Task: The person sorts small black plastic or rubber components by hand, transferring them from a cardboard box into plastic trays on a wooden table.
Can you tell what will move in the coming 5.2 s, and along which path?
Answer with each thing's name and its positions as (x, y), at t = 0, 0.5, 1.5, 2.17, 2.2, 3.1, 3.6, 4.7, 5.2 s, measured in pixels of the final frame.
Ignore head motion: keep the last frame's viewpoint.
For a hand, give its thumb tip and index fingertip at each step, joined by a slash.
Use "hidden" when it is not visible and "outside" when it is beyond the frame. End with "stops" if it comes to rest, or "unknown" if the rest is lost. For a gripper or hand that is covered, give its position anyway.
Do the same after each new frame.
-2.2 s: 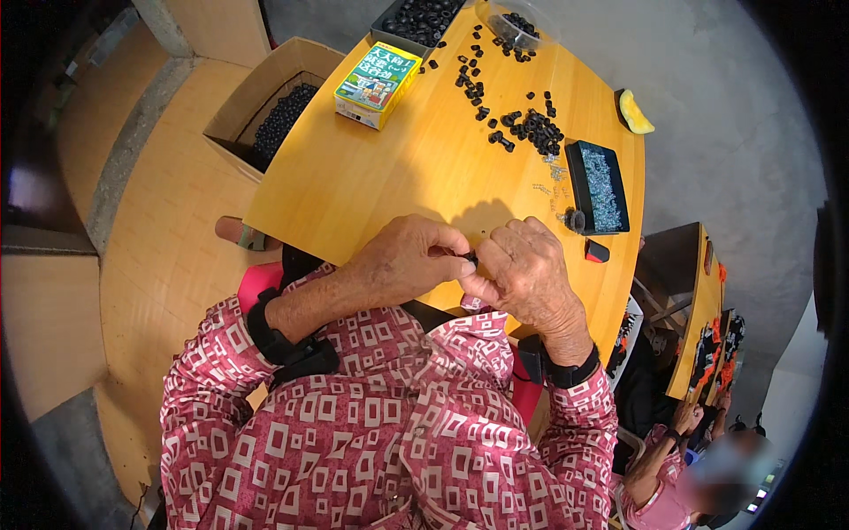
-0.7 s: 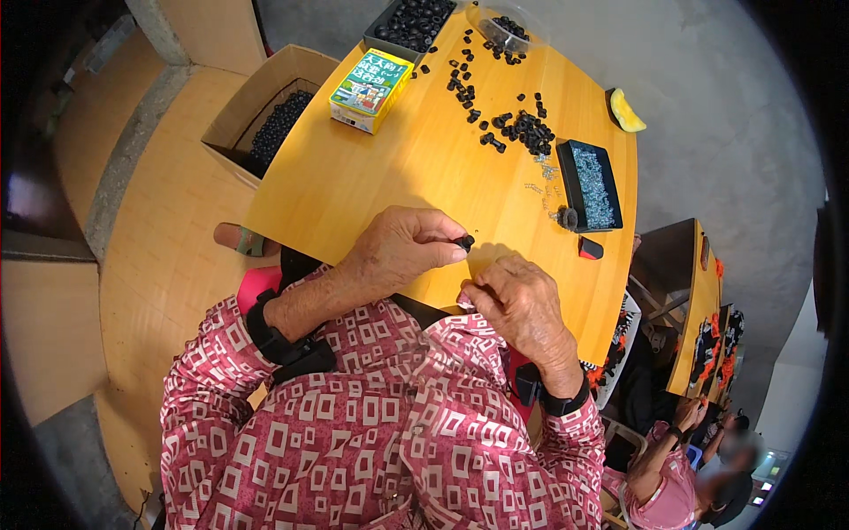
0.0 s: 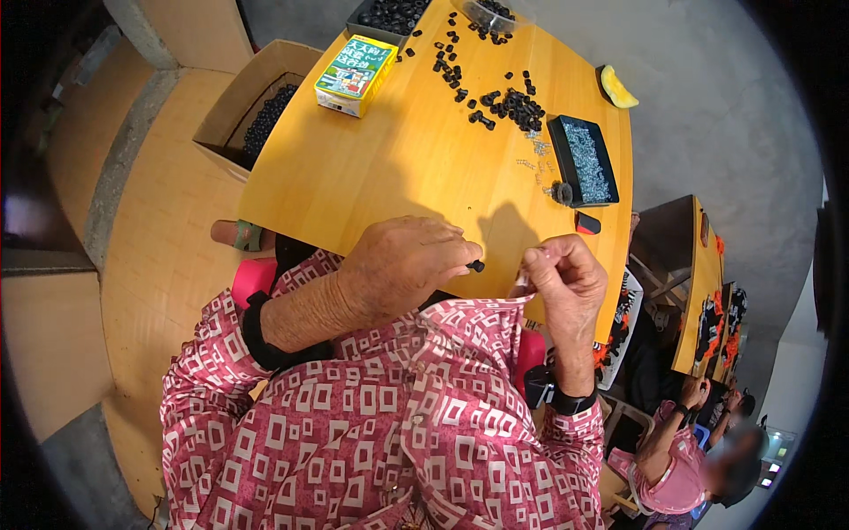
small black cap: (476, 266) (481, 262) (477, 260) (472, 259) (472, 258) (466, 272) (462, 268) (458, 288) (459, 289)
left hand: (461, 269)/(469, 252) (457, 265)/(471, 250) (451, 265)/(477, 243) (459, 269)/(471, 254) (459, 267)/(471, 253) (457, 265)/(467, 257) (454, 276)/(460, 262) (449, 291)/(461, 246) (451, 282)/(462, 250)
right hand: (530, 253)/(540, 258) (574, 227)/(574, 233) (497, 289)/(496, 272) (483, 286)/(486, 272) (483, 285)/(486, 269) (471, 292)/(476, 254) (459, 295)/(472, 262) (450, 300)/(469, 283) (451, 301)/(467, 280)

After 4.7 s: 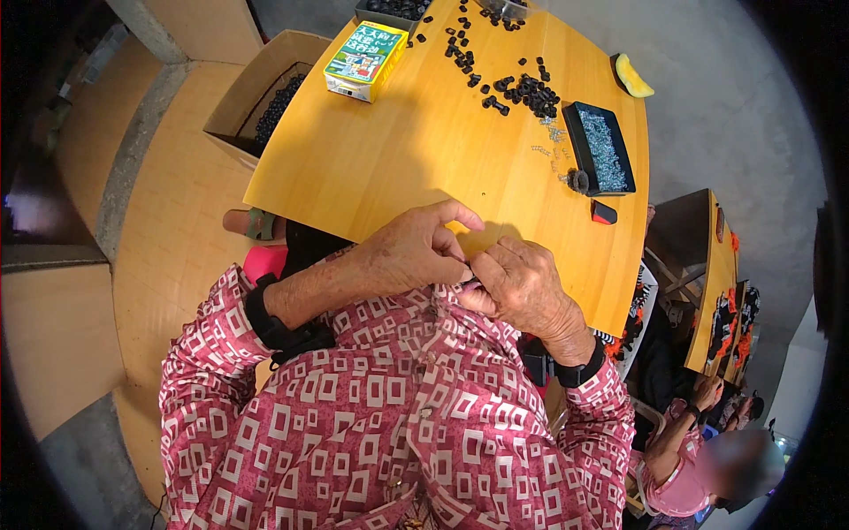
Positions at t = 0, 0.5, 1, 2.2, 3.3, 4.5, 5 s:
small black cap: (471, 276) (472, 277) (465, 271) (484, 253) (482, 243) hidden hidden
left hand: (462, 278)/(475, 232) (463, 269)/(475, 237) (466, 244)/(470, 228) (479, 208)/(486, 223) (471, 223)/(477, 217) (306, 92)/(316, 82) (434, 187)/(440, 156)
right hand: (463, 288)/(482, 270) (463, 289)/(480, 268) (460, 279)/(471, 261) (468, 252)/(480, 247) (481, 246)/(489, 235) (469, 229)/(471, 216) (465, 229)/(466, 214)

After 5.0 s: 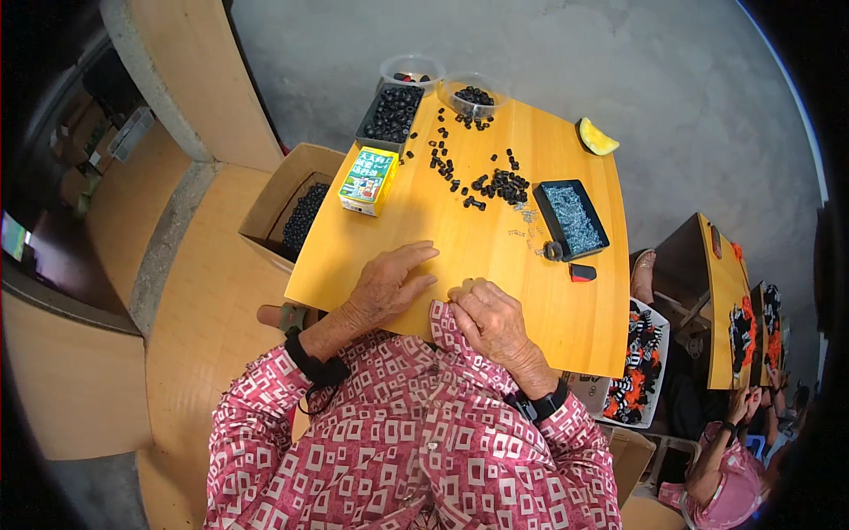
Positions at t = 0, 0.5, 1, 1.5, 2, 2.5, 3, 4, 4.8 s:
left hand: (431, 277)/(433, 252) (427, 274)/(429, 254) (426, 273)/(429, 256) (425, 273)/(428, 257) (425, 274)/(430, 258) (424, 274)/(430, 258) (435, 269)/(435, 247) (467, 292)/(468, 273) (445, 254)/(446, 219)
right hand: (461, 308)/(460, 296) (460, 305)/(459, 294) (461, 303)/(461, 294) (460, 303)/(460, 292) (459, 302)/(461, 292) (460, 301)/(460, 294) (458, 301)/(455, 283) (436, 297)/(419, 280) (431, 293)/(415, 265)

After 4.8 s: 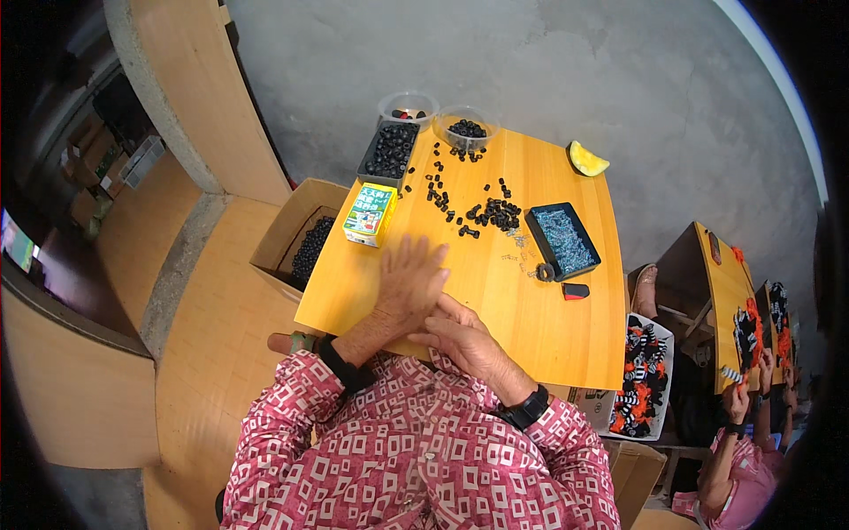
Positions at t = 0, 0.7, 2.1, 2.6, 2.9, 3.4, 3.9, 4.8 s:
left hand: (445, 282)/(444, 249) (467, 311)/(475, 276) (473, 308)/(477, 270) (451, 279)/(452, 249) (448, 268)/(449, 248) (456, 301)/(463, 277) (459, 296)/(463, 269) (451, 327)/(467, 291)
right hand: (430, 318)/(416, 293) (442, 306)/(428, 293) (444, 300)/(429, 290) (433, 308)/(417, 289) (432, 309)/(416, 289) (434, 316)/(419, 311) (436, 309)/(424, 309) (424, 319)/(419, 325)

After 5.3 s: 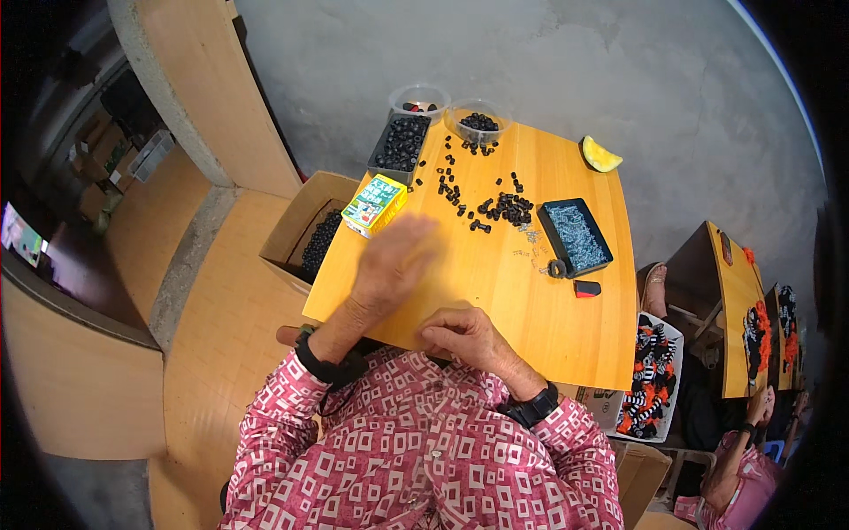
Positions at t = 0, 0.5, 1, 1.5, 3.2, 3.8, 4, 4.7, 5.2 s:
left hand: (431, 266)/(436, 233) (379, 232)/(354, 186) (380, 228)/(352, 189) (385, 223)/(356, 185) (463, 325)/(462, 302) stops
right hand: (425, 332)/(424, 337) (426, 333)/(420, 336) (426, 333)/(419, 337) (425, 334)/(418, 337) (431, 339)/(427, 334) (434, 344)/(427, 333) stops

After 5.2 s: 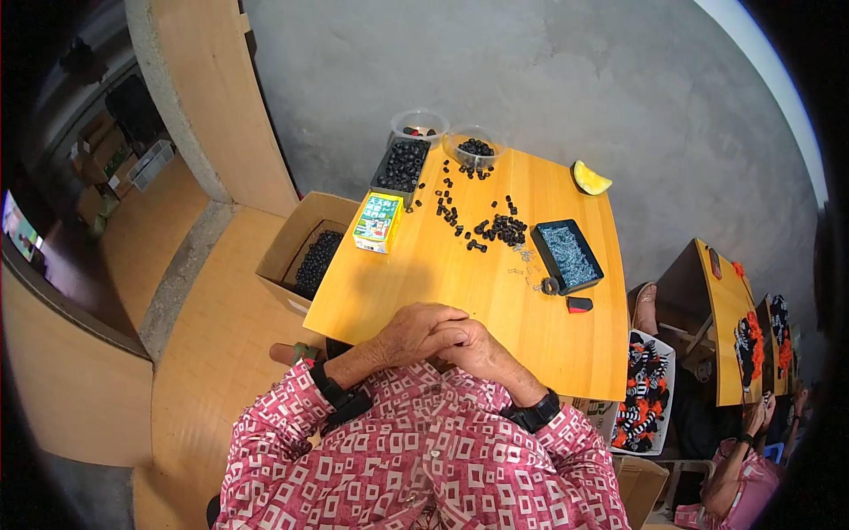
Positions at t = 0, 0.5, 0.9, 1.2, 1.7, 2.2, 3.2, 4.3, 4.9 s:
small black plastic piece: (418, 203) (418, 203) (418, 203) (418, 203) (418, 203) (418, 203) hidden (441, 204) hidden
right hand: (438, 357)/(425, 346) (449, 361)/(434, 348) outside outside (678, 421)/(550, 313) (695, 447)/(696, 451) (420, 202)/(419, 180) (445, 208)/(448, 203) (423, 210)/(427, 203)

